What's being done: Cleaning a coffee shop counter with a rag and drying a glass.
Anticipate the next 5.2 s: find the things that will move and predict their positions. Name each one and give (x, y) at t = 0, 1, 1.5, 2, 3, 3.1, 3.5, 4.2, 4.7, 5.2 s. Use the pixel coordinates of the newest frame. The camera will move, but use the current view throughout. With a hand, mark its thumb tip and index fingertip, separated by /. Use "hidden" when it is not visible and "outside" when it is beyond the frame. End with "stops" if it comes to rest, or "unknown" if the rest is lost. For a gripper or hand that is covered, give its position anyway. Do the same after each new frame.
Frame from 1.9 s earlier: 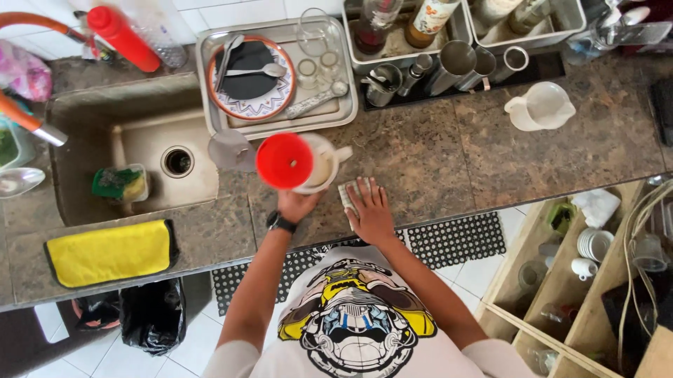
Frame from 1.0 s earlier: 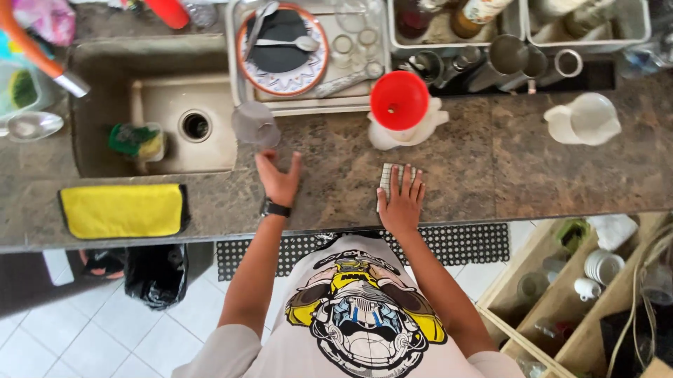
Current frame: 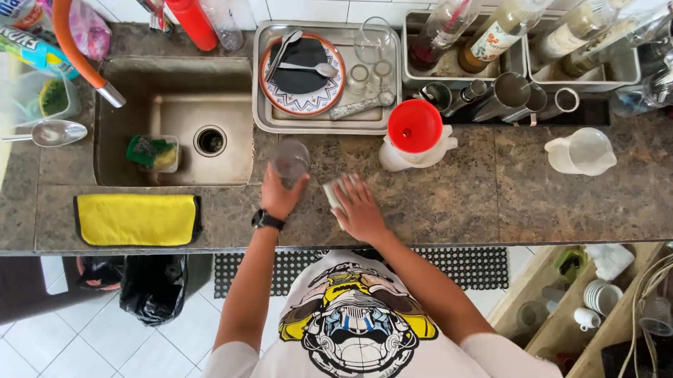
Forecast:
translucent gray plastic cup: (290, 161) (364, 141) stops
folded white checked rag: (340, 192) (427, 198) (400, 211) (484, 187) (391, 207) (362, 211) (415, 201) (305, 154) (311, 199) (352, 194)
left hand: (308, 175)/(276, 158) (366, 168)/(340, 134) (343, 205)/(328, 179) (345, 203)/(331, 180) (337, 206)/(327, 183) (334, 206)/(325, 183) (282, 203)/(272, 186) (262, 200)/(260, 184) (261, 199)/(260, 183) (266, 203)/(263, 187)
right hand: (334, 205)/(335, 181) (414, 201)/(430, 180) (387, 218)/(398, 195) (467, 188)/(484, 169) (386, 220)/(388, 197) (359, 225)/(355, 205) (401, 200)/(420, 184) (292, 164)/(299, 139) (305, 202)/(309, 180) (342, 195)/(355, 180)

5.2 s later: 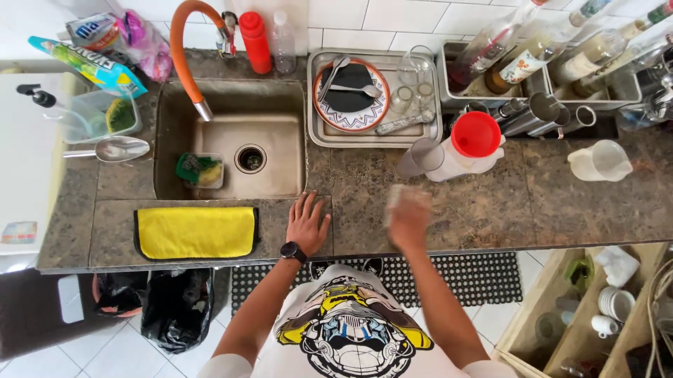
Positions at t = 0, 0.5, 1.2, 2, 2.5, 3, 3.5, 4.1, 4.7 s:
folded white checked rag: (402, 204) (421, 196) (414, 208) (422, 206) (354, 221) (383, 202) (438, 209) (359, 217) (370, 210)
left hand: (328, 217)/(324, 202) (325, 213)/(320, 199) (323, 212)/(319, 198) (324, 211)/(319, 197) (322, 211)/(318, 196) (324, 211)/(318, 194) (324, 210)/(313, 193) stops
right hand: (393, 206)/(403, 191) (411, 201)/(421, 186) (402, 206)/(415, 189) (411, 206)/(427, 187) (351, 229)/(351, 204) (373, 211)/(385, 192) (427, 207)/(445, 191) (349, 225)/(357, 199) (361, 218)/(370, 194)

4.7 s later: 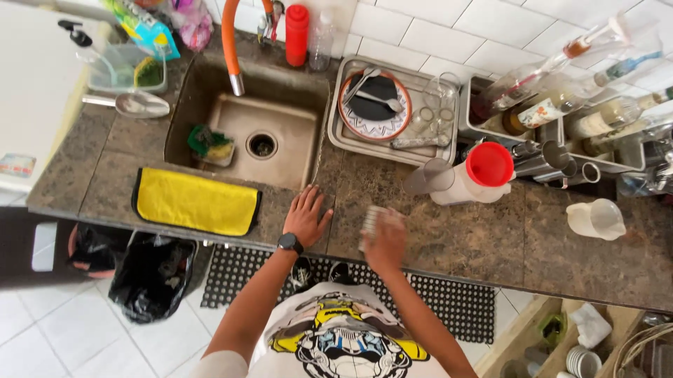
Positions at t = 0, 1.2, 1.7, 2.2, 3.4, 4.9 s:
folded white checked rag: (376, 225) (425, 240) (392, 249) (444, 235) (456, 228) (470, 245)
right hand: (366, 230)/(380, 209) (415, 244)/(429, 223) (388, 260)/(391, 237) (439, 238)/(452, 220) (449, 230)/(467, 213) (456, 245)/(470, 227)

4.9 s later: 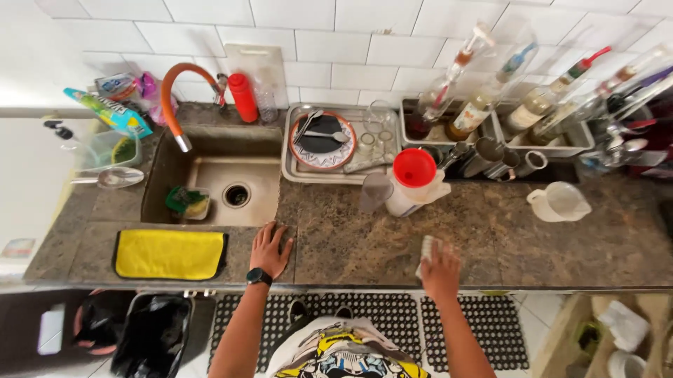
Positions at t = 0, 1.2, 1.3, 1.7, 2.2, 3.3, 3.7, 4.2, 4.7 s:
folded white checked rag: (431, 255) (313, 256) (343, 255) (376, 243) (410, 247) (402, 257) (355, 264) (333, 261) (317, 236)
right hand: (418, 257)/(428, 237) (307, 267)/(312, 241) (338, 263)/(346, 240) (366, 244)/(381, 228) (399, 249)/(415, 232) (391, 259)/(406, 241) (349, 272)/(354, 249) (327, 272)/(327, 247) (312, 235)/(324, 211)

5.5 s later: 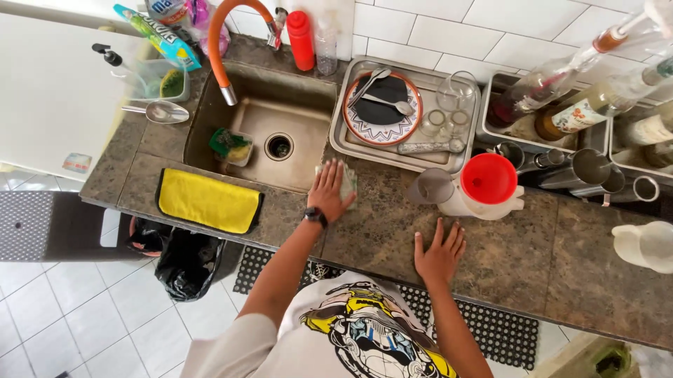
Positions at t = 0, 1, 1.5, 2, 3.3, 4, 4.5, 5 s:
folded white checked rag: (338, 183) (354, 217) (365, 210) (371, 190) (340, 189) (308, 211) (295, 221) (321, 230)
left hand: (355, 196)/(341, 165) (364, 230)/(365, 203) (382, 228)/(376, 200) (388, 207)/(385, 182) (360, 202)/(352, 177) (328, 225)/(323, 200) (314, 236)/(308, 210) (336, 250)/(337, 223)

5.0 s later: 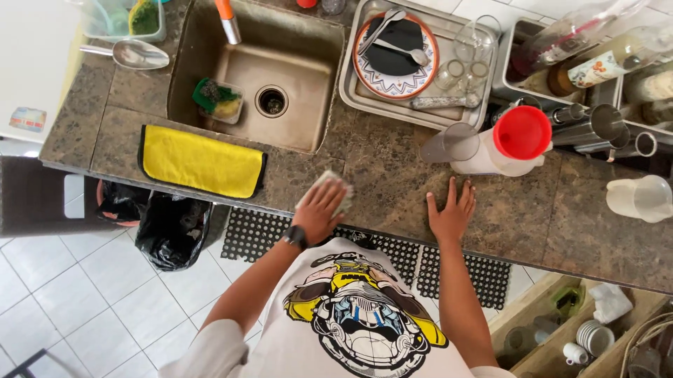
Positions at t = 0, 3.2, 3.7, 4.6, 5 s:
folded white checked rag: (328, 193) (356, 135) (349, 164) (348, 159) (358, 150)
left hand: (344, 213)/(345, 186) (372, 153)/(374, 128) (362, 187)/(364, 163) (364, 178)/(360, 151) (374, 171)/(372, 143)

